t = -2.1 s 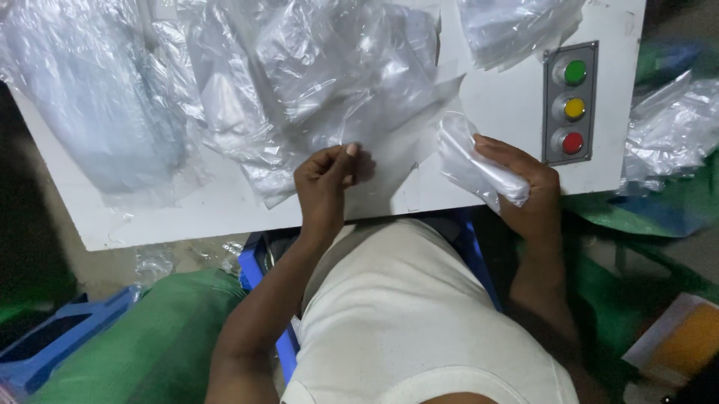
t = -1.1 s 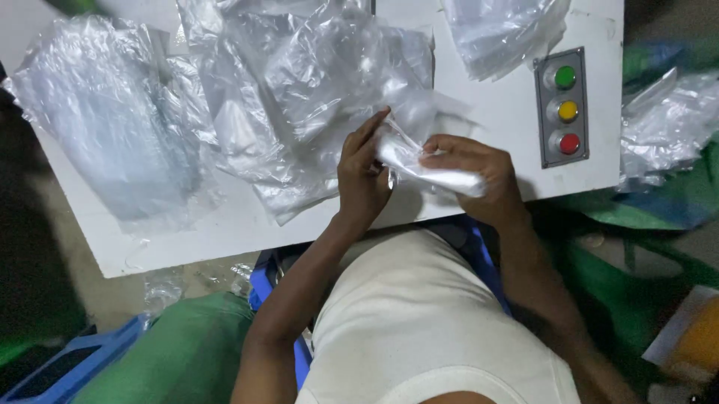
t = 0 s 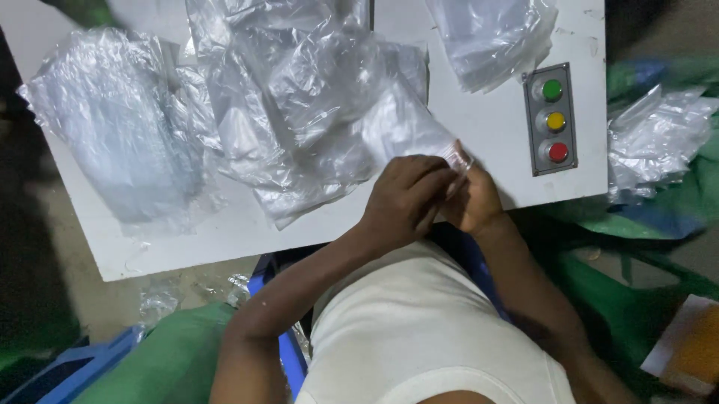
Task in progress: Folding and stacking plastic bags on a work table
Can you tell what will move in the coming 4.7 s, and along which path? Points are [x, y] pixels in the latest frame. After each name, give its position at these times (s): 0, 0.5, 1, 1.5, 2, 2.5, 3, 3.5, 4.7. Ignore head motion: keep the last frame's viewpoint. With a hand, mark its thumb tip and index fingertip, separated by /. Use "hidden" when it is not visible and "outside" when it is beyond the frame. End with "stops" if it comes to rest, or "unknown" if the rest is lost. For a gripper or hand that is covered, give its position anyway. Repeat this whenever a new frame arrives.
folded bundle of clear plastic bags: [413, 132] [411, 139] [430, 157] [399, 183] [398, 205] [396, 214] [375, 211] [342, 210] [429, 183]
left hand: [449, 187]/[456, 169] [439, 166]/[445, 134] [469, 192]/[469, 182] [382, 170]/[377, 150] [395, 183]/[394, 177] [395, 196]/[387, 184] [369, 204]/[361, 208] [330, 212]/[327, 221] [431, 175]/[430, 173]
right hand: [459, 153]/[433, 155] [441, 151]/[442, 123] [507, 150]/[509, 105] [451, 172]/[450, 161] [419, 181]/[417, 173] [409, 196]/[415, 195] outside outside [438, 161]/[447, 168]

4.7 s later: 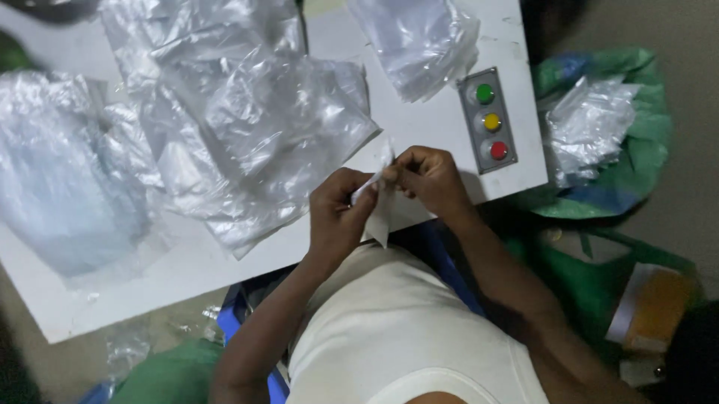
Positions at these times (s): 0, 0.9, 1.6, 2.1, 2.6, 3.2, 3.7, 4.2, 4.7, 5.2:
folded bundle of clear plastic bags: [379, 193] [356, 180] [519, 167] hidden hidden hidden hidden hidden hidden hidden
stack of clear plastic bags: [416, 39] [416, 39] [416, 39] [416, 39] [389, 75] [399, 194] [379, 160] [358, 200] [336, 188] [336, 202]
left hand: [377, 185]/[377, 184] [351, 191]/[353, 181] [404, 203]/[407, 175] [339, 228]/[341, 213] [340, 215]/[331, 191] [386, 179]/[383, 184] [358, 169]/[355, 146] [367, 192]/[358, 176] [102, 239]/[90, 246] [75, 266]/[77, 269]
right hand: [386, 170]/[396, 175] [432, 188]/[442, 187] [526, 175]/[544, 166] [437, 13]/outside [393, 95]/[406, 64] [412, 189]/[414, 190] [379, 208]/[390, 160] [381, 203]/[386, 161] [370, 178]/[375, 152] [365, 190]/[364, 171]

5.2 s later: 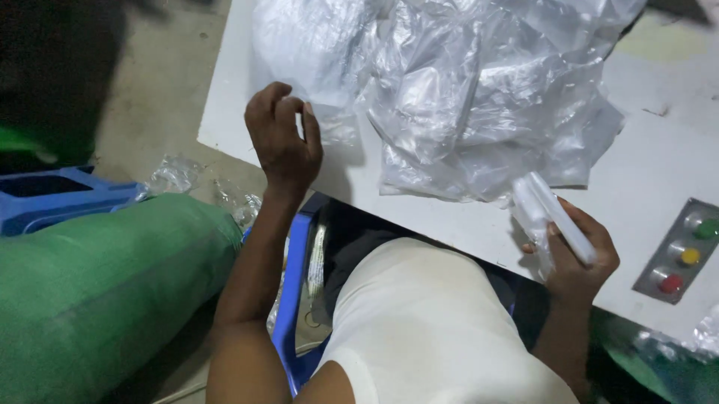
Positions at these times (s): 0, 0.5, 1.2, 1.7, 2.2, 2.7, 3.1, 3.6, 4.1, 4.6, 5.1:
stack of clear plastic bags: [550, 220] [717, 307] [617, 261] [528, 230] [552, 221] [572, 187] [605, 181] [557, 195] [539, 241] [518, 222] [605, 230]
single clear plastic bag: hidden [564, 229] [590, 207] [541, 207] [592, 202] hidden hidden hidden hidden hidden hidden
left hand: [306, 108]/[303, 111] [551, 198]/[557, 231] [543, 196]/[530, 198] [516, 207]/[505, 202] [532, 201]/[562, 194] [554, 210]/[553, 208] [587, 259]/[592, 257] [574, 225]/[605, 202] [552, 237]/[553, 175] [507, 215]/[515, 188] [516, 193]/[514, 169]
right hand: [549, 224]/[561, 208] [707, 308]/outside [627, 267]/[641, 247] [558, 248]/[564, 226] [555, 230]/[565, 209] [596, 217]/[607, 203] [626, 216]/[608, 203] [596, 236]/[569, 214] [562, 256]/[567, 247] [535, 230]/[540, 226] [623, 250]/[635, 248]

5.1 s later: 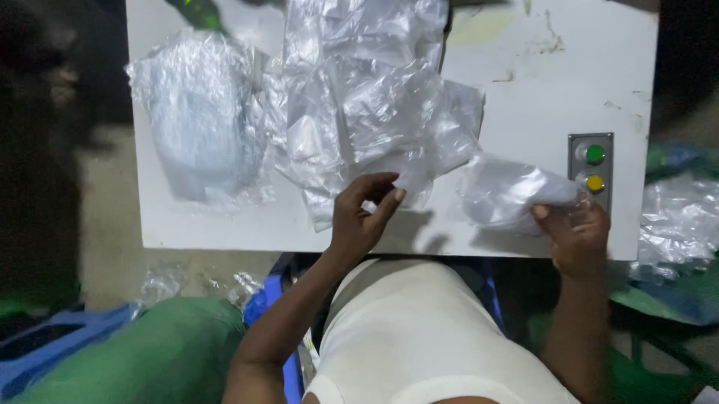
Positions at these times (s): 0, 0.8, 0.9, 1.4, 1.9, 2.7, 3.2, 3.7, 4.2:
clear packet of folded bags: hidden [399, 232] [408, 235] [413, 252] [373, 250] [422, 218] [409, 229] [408, 236] [400, 235]
clear packet of folded bags: hidden hidden hidden hidden [393, 129] [497, 176] stops
left hand: [402, 198]/[397, 178] [376, 237]/[370, 230] [383, 236]/[380, 225] [382, 237]/[386, 229] [344, 244]/[348, 234] [379, 205]/[402, 194] [397, 205]/[389, 190] [394, 226]/[392, 216] [380, 230]/[378, 229]
right hand: [532, 207]/[542, 202] [602, 192]/[657, 183] [602, 206]/[631, 200] [556, 182]/[572, 152] [433, 116]/[438, 117] [427, 232]/[438, 214] [413, 201]/[413, 189] [411, 218]/[414, 212] [407, 220]/[410, 212]

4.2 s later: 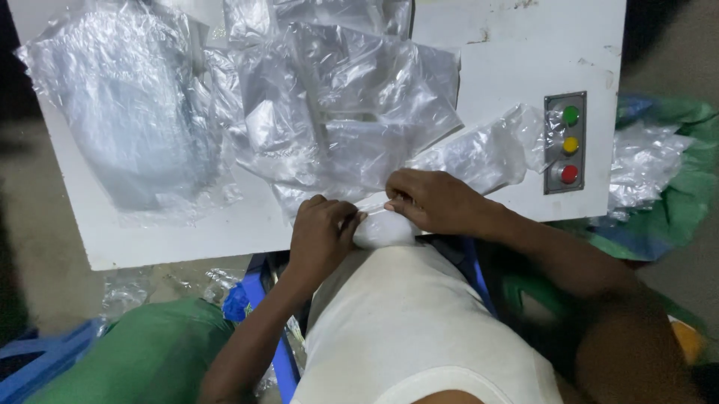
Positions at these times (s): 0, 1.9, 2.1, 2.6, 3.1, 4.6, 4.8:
clear packet of folded bags: [382, 222] [348, 198] [373, 185] [411, 205] [707, 144] hidden hidden
clear packet of folded bags: [481, 155] [481, 155] [481, 155] [481, 155] [478, 146] [413, 208] [410, 213]
left hand: [361, 220]/[357, 218] [347, 202]/[340, 204] [391, 200]/[387, 195] [411, 190]/[409, 199] [471, 180]/[474, 178] [404, 197]/[405, 166] [399, 200]/[397, 189]
right hand: [389, 207]/[391, 198] outside [501, 56]/[498, 62] [413, 209]/[426, 147] [659, 198]/[666, 197] [415, 198]/[403, 159] [410, 200]/[405, 189]

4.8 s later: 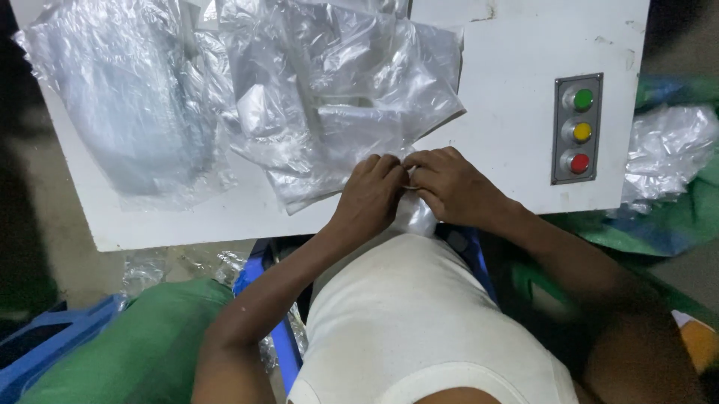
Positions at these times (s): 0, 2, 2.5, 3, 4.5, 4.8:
clear packet of folded bags: [413, 204] [365, 192] [360, 188] [371, 174] hidden hidden
clear packet of folded bags: hidden hidden hidden hidden [371, 221] [341, 206]
left hand: [404, 190]/[401, 179] [358, 193]/[354, 192] [353, 191]/[350, 195] [398, 192]/[396, 195] [356, 205]/[363, 197] [325, 183]/[329, 183]

